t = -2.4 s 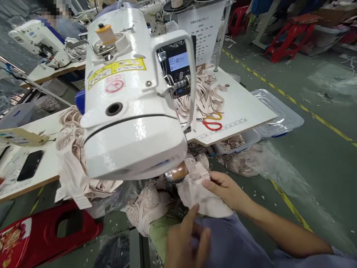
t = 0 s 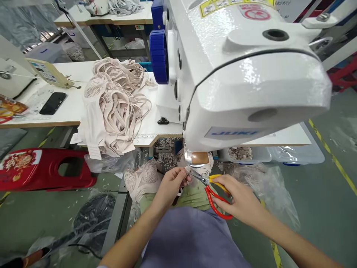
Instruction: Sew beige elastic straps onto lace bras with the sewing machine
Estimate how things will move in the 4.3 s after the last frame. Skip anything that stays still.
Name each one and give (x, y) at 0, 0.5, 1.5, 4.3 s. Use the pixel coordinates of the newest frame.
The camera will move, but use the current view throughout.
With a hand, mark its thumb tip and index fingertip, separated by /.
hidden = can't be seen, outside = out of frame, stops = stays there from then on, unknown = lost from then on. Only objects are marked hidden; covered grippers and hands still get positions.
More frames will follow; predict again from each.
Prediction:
red and yellow handled scissors: (214, 191) (212, 194) (238, 145) (257, 115)
beige lace bra: (190, 179) (185, 179) (185, 177) (186, 167)
left hand: (190, 169)/(188, 179) (183, 170)/(179, 179) (186, 170)/(185, 180) (196, 179)/(191, 156)
right hand: (215, 195)/(209, 184) (218, 200)/(211, 187) (238, 137)/(238, 134) (209, 136)/(205, 136)

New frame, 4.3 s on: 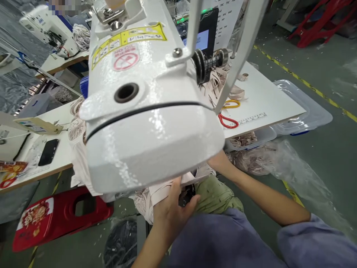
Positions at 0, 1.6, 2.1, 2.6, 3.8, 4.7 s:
beige lace bra: (176, 186) (206, 205) (197, 174) (183, 171) hidden hidden
beige lace bra: hidden (153, 200) (153, 200) (148, 201) (219, 200) (212, 197)
right hand: (193, 144)/(190, 144) (226, 197)/(223, 195) unknown

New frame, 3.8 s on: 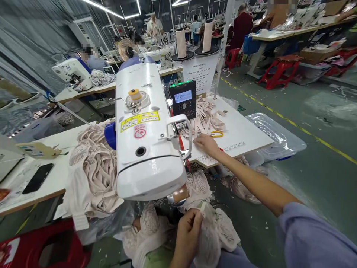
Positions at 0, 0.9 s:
beige lace bra: (212, 231) (203, 226)
left hand: (203, 211)/(202, 223) (195, 208)/(198, 222)

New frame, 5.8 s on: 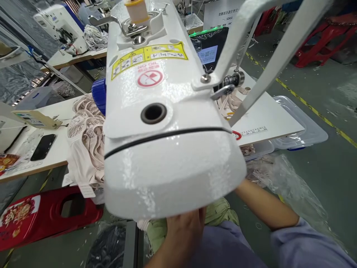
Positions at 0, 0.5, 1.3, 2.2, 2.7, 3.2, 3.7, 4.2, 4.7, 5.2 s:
beige lace bra: hidden (191, 195) (193, 193) (218, 217) (192, 195) (196, 216) (190, 228) (193, 222) (195, 216) (200, 220)
beige elastic strap: hidden hidden hidden (260, 178) (218, 175) (188, 206) (188, 216) (184, 212) (187, 208) (192, 201)
left hand: (200, 196)/(197, 177) (168, 189)/(169, 181) (176, 186)/(175, 197) (203, 225)/(195, 236) (164, 187)/(164, 183) (185, 208)/(185, 219) (181, 217)/(187, 219) (180, 216)/(182, 215) (184, 201)/(187, 205) (190, 213)/(195, 211)

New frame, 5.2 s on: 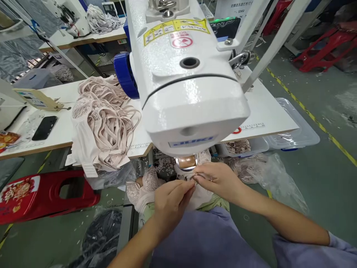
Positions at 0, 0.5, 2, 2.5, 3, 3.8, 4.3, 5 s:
beige lace bra: (199, 194) (196, 193) (195, 181) (202, 178) (211, 179) (199, 174) (173, 197) (184, 192)
beige elastic strap: (193, 179) (197, 178) hidden hidden hidden (177, 168) (170, 179) (178, 177)
left hand: (191, 187)/(195, 186) (191, 181)/(195, 179) (181, 171)/(187, 164) (182, 166)/(185, 169) (181, 170)/(187, 160) (185, 173)/(182, 171) (166, 184)/(159, 192) (176, 178)/(180, 183)
right hand: (196, 175)/(195, 180) (197, 182)/(196, 187) (197, 165)/(193, 152) unknown

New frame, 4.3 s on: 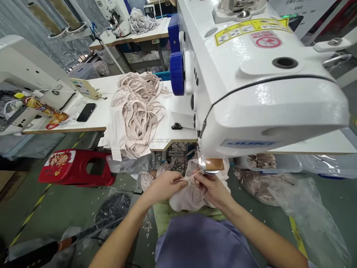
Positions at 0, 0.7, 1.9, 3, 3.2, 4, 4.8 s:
beige lace bra: (191, 195) (202, 193) (213, 192) (209, 191) (207, 191) (212, 189) (226, 178)
beige elastic strap: (190, 177) (197, 177) (201, 176) (200, 177) (197, 175) hidden hidden
left hand: (185, 182)/(178, 187) (197, 177)/(199, 184) (202, 178)/(203, 184) (203, 175)/(201, 185) (202, 176)/(199, 185) (189, 174)/(192, 177) (208, 168)/(210, 166)
right hand: (196, 173)/(194, 173) (201, 178)/(196, 172) unknown

